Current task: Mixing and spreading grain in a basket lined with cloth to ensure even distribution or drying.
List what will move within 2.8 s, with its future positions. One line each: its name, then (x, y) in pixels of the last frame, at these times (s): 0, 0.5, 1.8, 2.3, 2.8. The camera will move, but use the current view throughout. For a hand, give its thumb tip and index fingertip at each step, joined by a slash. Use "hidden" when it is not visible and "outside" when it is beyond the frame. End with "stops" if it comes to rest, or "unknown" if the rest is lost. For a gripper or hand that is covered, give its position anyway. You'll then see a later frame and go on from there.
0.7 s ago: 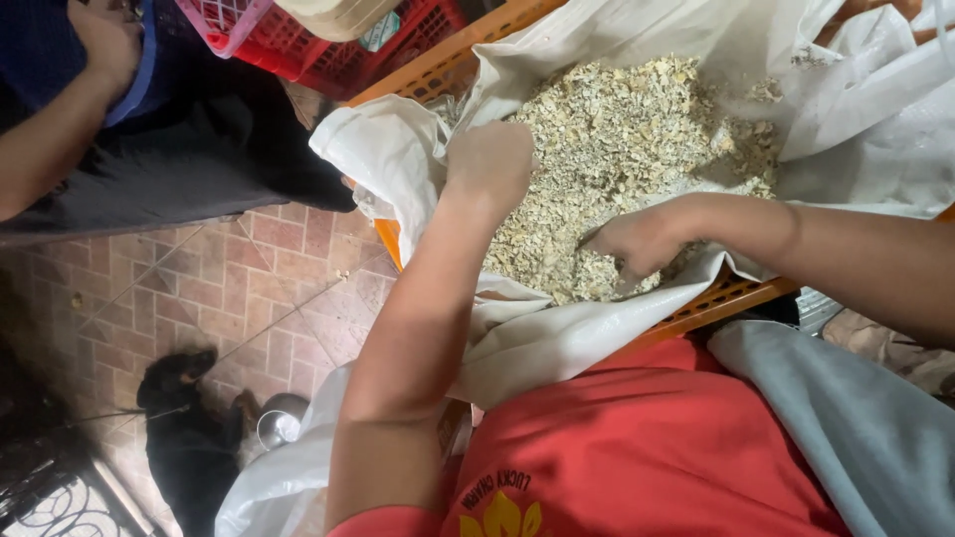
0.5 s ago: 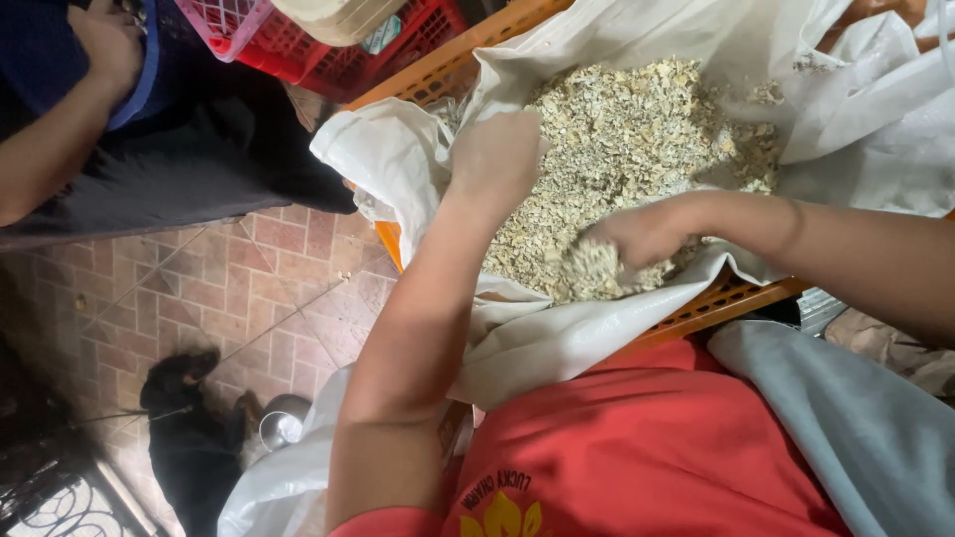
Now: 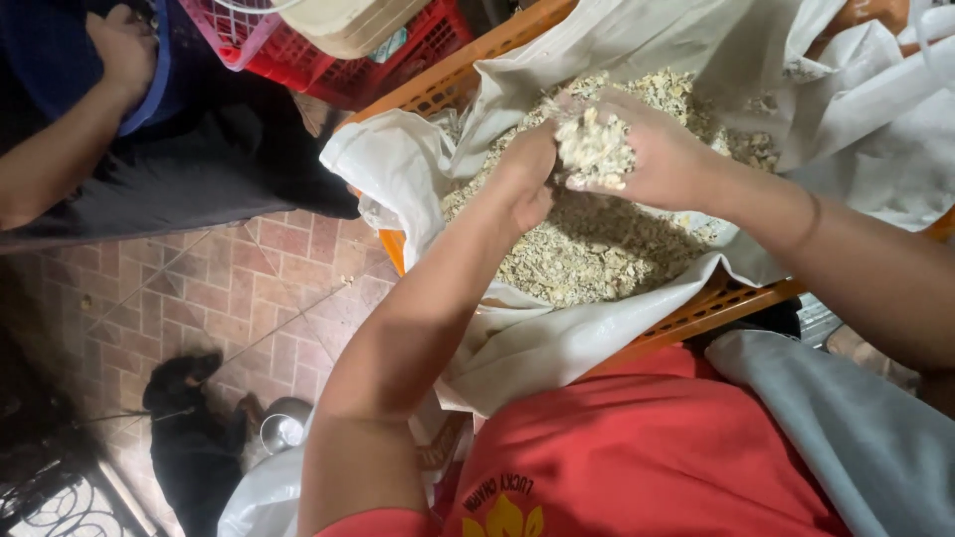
left hand: (575, 103)/(591, 104) (578, 126)/(583, 108) (568, 190)/(569, 106) (543, 175)/(576, 146) (541, 154)/(556, 149)
right hand: (581, 194)/(570, 107) (642, 138)/(606, 105) (607, 200)/(575, 105) (653, 159)/(600, 136) (647, 152)/(631, 137)

